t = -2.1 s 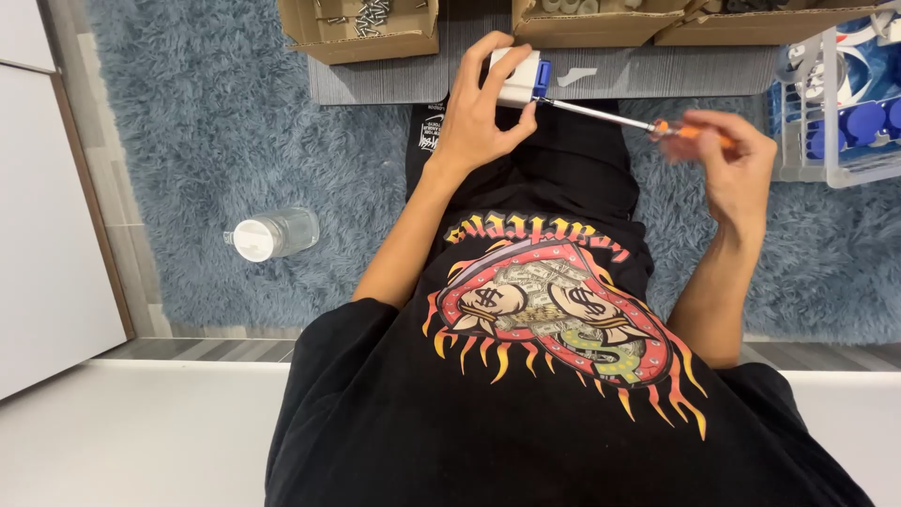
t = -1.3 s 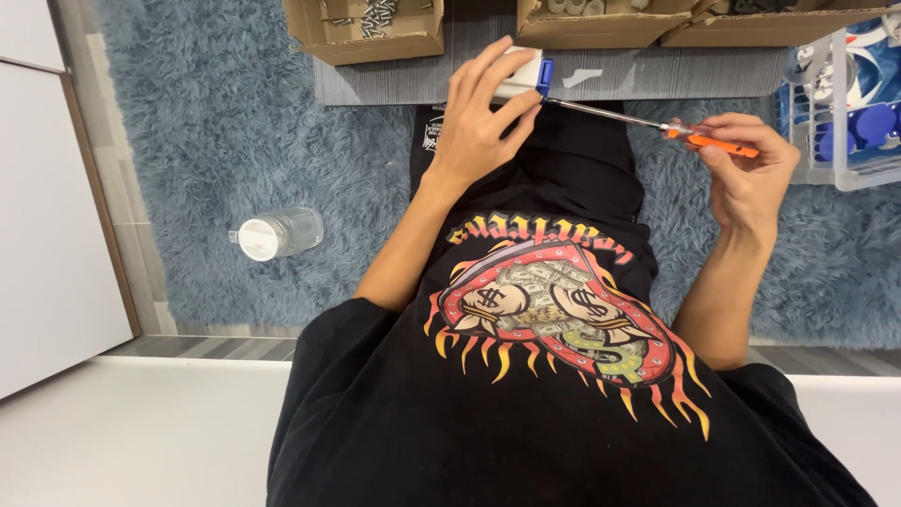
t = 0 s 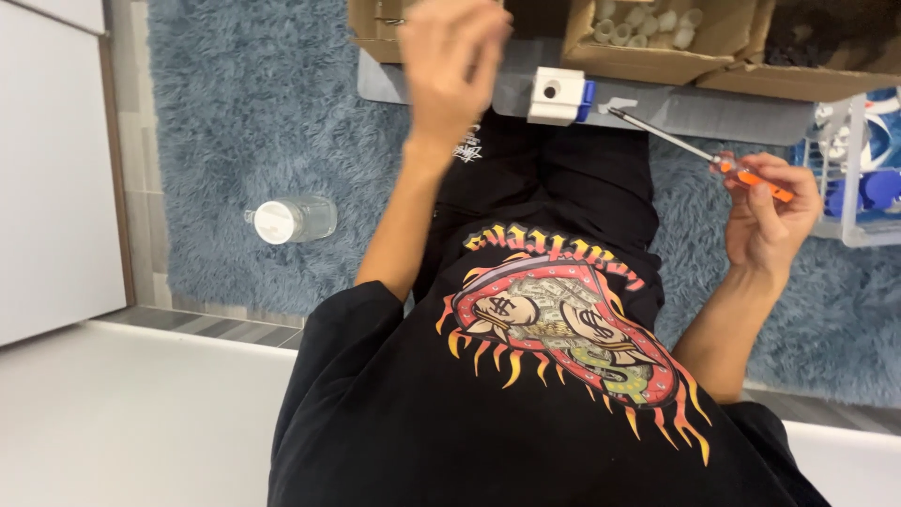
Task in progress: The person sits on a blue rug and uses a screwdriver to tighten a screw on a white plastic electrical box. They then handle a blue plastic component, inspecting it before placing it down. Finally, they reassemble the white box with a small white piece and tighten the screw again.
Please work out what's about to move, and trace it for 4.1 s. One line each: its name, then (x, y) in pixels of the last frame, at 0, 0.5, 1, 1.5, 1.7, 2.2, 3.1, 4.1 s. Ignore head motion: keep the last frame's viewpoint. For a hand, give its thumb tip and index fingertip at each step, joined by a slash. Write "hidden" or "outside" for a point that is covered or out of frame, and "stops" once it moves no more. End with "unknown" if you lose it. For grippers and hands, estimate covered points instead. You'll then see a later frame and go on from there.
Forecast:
orange-handled screwdriver: (721, 163) (737, 155) (739, 156) (717, 157) (717, 157) (712, 158) (700, 162) (693, 168)
left hand: (495, 28)/(502, 16) (586, 121)/(555, 56) (585, 130)/(573, 84) (570, 131)/(573, 108) (571, 129)/(574, 106) (574, 129)/(573, 107) (583, 145)/(579, 104) (583, 143)/(579, 104)
right hand: (756, 182)/(764, 174) (807, 165)/(806, 164) (815, 166)/(813, 165) (791, 162)/(791, 162) (792, 162)/(791, 163) (784, 154)/(779, 159) (728, 183)/(752, 166) (749, 165)/(723, 157)

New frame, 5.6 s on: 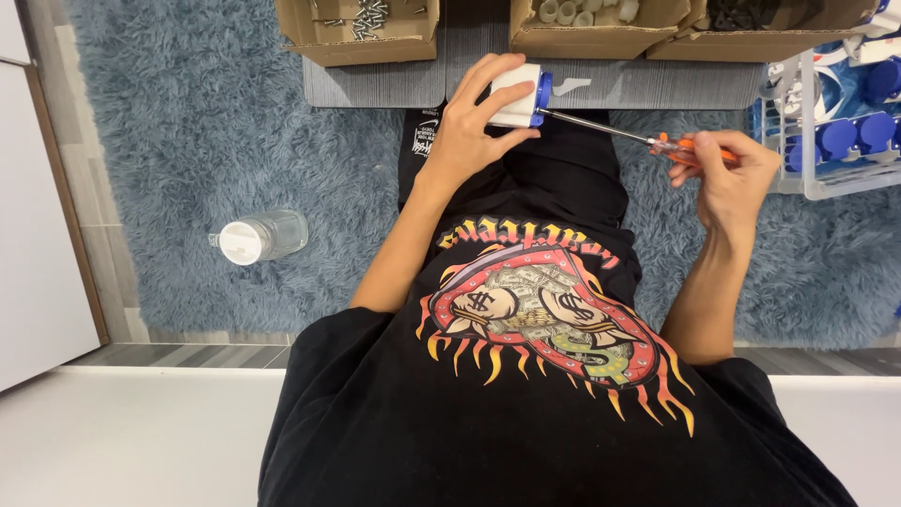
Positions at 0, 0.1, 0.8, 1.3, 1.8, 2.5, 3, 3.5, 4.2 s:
orange-handled screwdriver: (657, 144) (659, 143) (660, 146) (658, 144) (661, 138) (659, 143) (671, 140) (678, 145) (707, 122)
left hand: (542, 128)/(531, 88) (541, 128)/(529, 87) (540, 128)/(527, 88) (540, 128)/(529, 88) (540, 128)/(528, 88) (541, 127)/(529, 87) (547, 133)/(530, 87) (533, 117)/(543, 109) (442, 39)/(426, 48)
right hand: (698, 130)/(687, 142) (692, 139)/(689, 139) (695, 142)/(693, 140) (710, 127)/(678, 145) (678, 159)/(702, 130) (708, 127)/(682, 141) (693, 159)/(711, 167) (702, 166)/(722, 173) (755, 142)/(767, 132)

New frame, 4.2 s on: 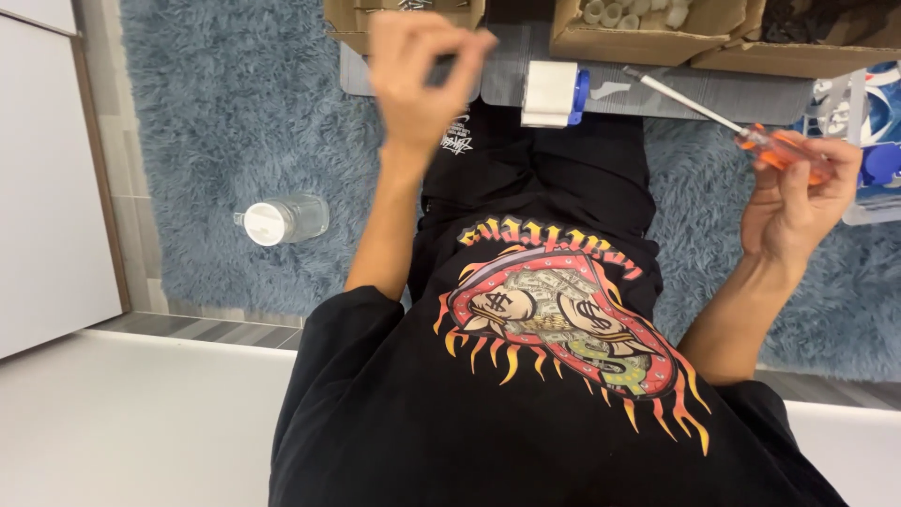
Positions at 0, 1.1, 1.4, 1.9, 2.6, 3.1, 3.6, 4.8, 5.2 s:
orange-handled screwdriver: (748, 135) (715, 146) (709, 144) (699, 147) (693, 149) (694, 150) (689, 152) (694, 149) (696, 147)
left hand: (486, 32)/(470, 40) (575, 117)/(558, 96) (571, 114)/(578, 93) (568, 112)/(589, 94) (569, 114)/(587, 93) (571, 113)/(586, 95) (562, 111)/(583, 94) stops
right hand: (797, 159)/(811, 150) (798, 152)/(800, 150) (790, 151)/(793, 147) (771, 145)/(752, 154) (748, 162)/(740, 130) (726, 167)/(754, 150) (732, 152)/(732, 149) (752, 132)/(721, 146) (729, 158)/(746, 145)

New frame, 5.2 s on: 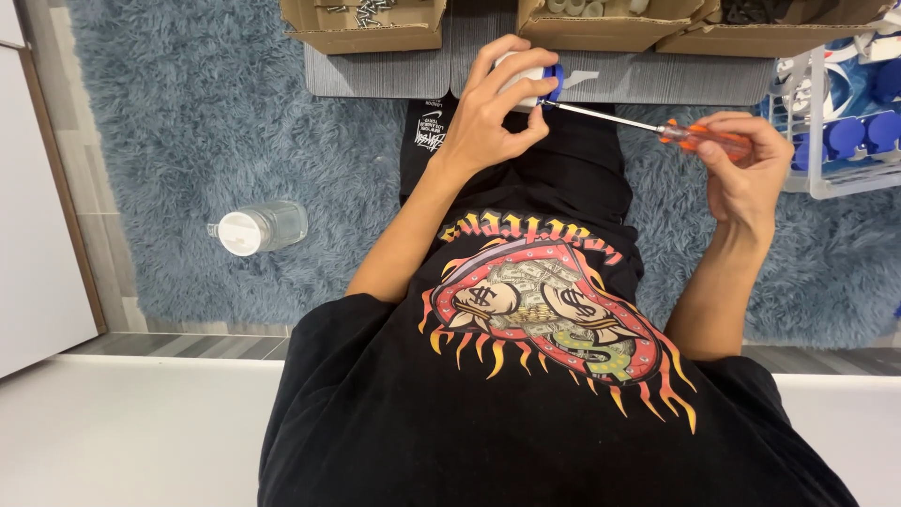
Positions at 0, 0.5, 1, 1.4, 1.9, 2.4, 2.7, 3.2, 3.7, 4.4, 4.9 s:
orange-handled screwdriver: (666, 132) (667, 133) (672, 132) (671, 133) (679, 131) (703, 126) (726, 121) (744, 115) (707, 121) (675, 133) (670, 132)
left hand: (536, 99)/(553, 88) (537, 97)/(552, 88) (554, 100)/(552, 88) (537, 99)/(552, 88) (546, 97)/(550, 92) (549, 97)/(548, 92) (489, 51)/(499, 47) (459, 45)/(447, 52) (550, 111)/(529, 61) (533, 115)/(545, 94) (537, 116)/(544, 96)
right hand: (699, 142)/(714, 127) (706, 130)/(699, 130) (690, 151)/(711, 137) (688, 149)/(706, 140) (695, 147)/(714, 147) (724, 144)/(739, 141) (745, 153)/(766, 135) (805, 128)/(792, 126) (781, 131)/(777, 130) (747, 135)/(747, 132) (740, 131)/(739, 129)

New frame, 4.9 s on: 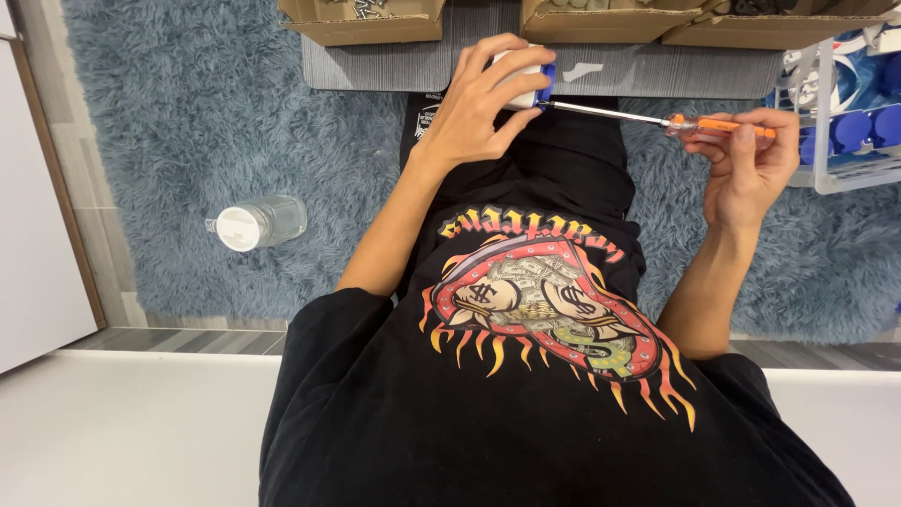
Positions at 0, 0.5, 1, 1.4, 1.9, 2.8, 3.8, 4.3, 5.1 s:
orange-handled screwdriver: (673, 124) (660, 131) (656, 135) (661, 130) (658, 132) (668, 130) (638, 160) (527, 203) (515, 200)
left hand: (538, 107)/(545, 87) (537, 105)/(554, 86) (532, 104)/(553, 86) (529, 106)/(551, 87) (529, 103)/(550, 87) (533, 102)/(549, 88) (506, 92)/(504, 89) (526, 225)/(503, 226) (554, 505)/outside
right hand: (744, 123)/(744, 121) (700, 137)/(714, 130) (714, 118)/(692, 127) (693, 143)/(716, 123) (695, 128)/(701, 124) (697, 137)/(707, 128) (676, 161)/(683, 151) (552, 198)/(551, 190) (549, 194)/(546, 190)

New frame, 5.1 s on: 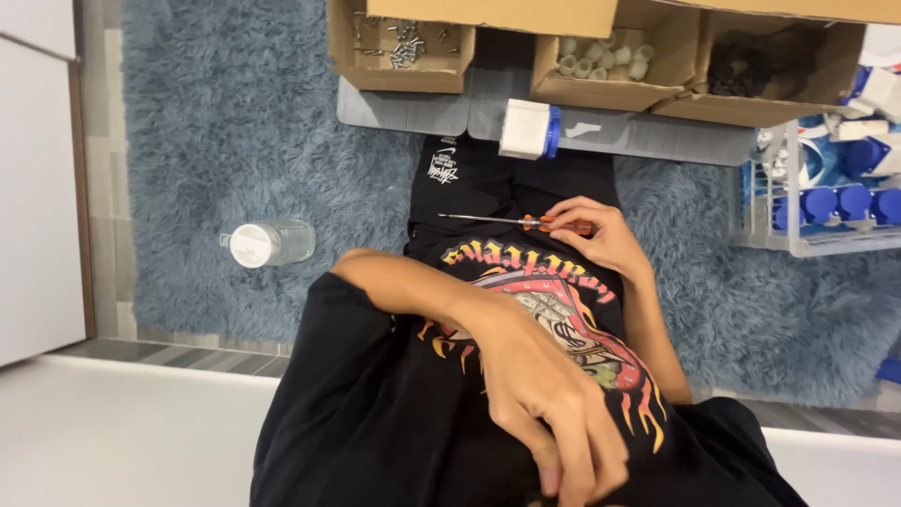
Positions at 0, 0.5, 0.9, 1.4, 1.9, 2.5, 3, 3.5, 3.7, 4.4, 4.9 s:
orange-handled screwdriver: (527, 223) (525, 223) (522, 220) (524, 207) (637, 195) (637, 195) (637, 195) (637, 195) (637, 195) (637, 195) (520, 214)
blue socket with black core: (553, 132) (553, 132) (553, 132) (553, 132) (555, 140) (577, 153) (549, 195) (553, 204) (545, 188) (500, 177) (492, 178)
left hand: (553, 495)/outside outside/(602, 501) outside/(615, 494) outside (540, 155)/(535, 121) (534, 150)/(530, 129) (530, 189)/(558, 173) (537, 201)/(559, 179) (526, 187)/(549, 158) (483, 183)/(500, 157) (499, 223)/(504, 132)
right hand: (552, 233)/(549, 228) (555, 232)/(553, 228) (553, 230)/(552, 221) (544, 215)/(546, 205) (537, 166)/(555, 114) (558, 171)/(601, 116) (541, 218)/(569, 170) (590, 195)/(584, 193) (621, 207)/(613, 205) (700, 127)/(692, 129) (494, 226)/(494, 216)

